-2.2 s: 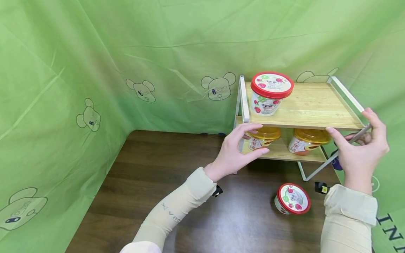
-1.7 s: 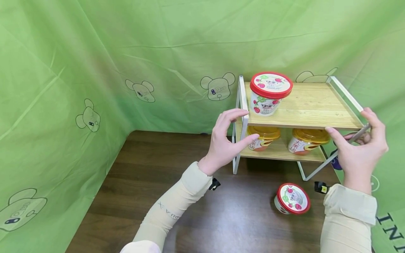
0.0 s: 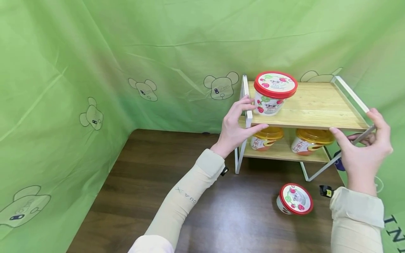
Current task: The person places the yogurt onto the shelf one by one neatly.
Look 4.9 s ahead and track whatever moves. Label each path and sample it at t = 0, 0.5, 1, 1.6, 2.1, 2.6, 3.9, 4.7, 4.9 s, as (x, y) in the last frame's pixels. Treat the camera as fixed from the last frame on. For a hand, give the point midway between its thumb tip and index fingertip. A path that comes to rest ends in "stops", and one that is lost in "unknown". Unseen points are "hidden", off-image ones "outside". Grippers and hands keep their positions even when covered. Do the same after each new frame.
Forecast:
right hand: (357, 120) (358, 120) (363, 126) (362, 141) (351, 150) (336, 161) (303, 186) (297, 197) (297, 198)

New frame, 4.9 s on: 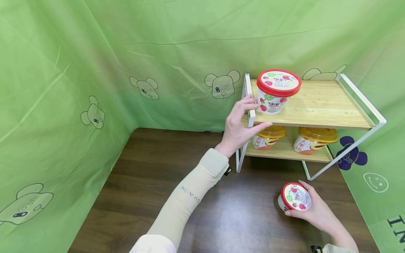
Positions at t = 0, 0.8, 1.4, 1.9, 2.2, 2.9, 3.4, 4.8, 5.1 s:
white strawberry yogurt cup with red lid: (295, 197) (295, 199) (297, 195) (299, 189) (301, 186) (305, 179) (309, 174) (325, 157) (329, 154)
right hand: (299, 198) (303, 201) (304, 198) (306, 191) (308, 186) (312, 178) (316, 173) (337, 158) (342, 156)

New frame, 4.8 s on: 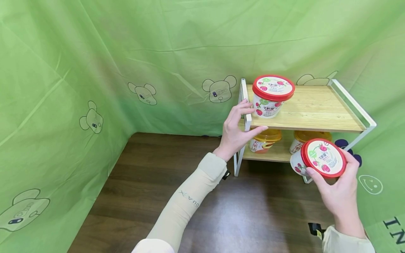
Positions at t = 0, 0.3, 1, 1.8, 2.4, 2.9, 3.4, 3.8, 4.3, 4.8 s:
white strawberry yogurt cup with red lid: (318, 159) (323, 156) (333, 146) (334, 134) (345, 115) (345, 105) (341, 96) (339, 97) (336, 98) (336, 99)
right hand: (331, 160) (336, 157) (349, 145) (353, 133) (362, 112) (360, 102) (358, 89) stops

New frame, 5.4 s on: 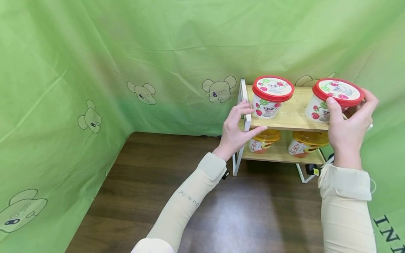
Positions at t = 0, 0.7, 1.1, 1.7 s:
right hand: (352, 93) (351, 93) (353, 93) (362, 96)

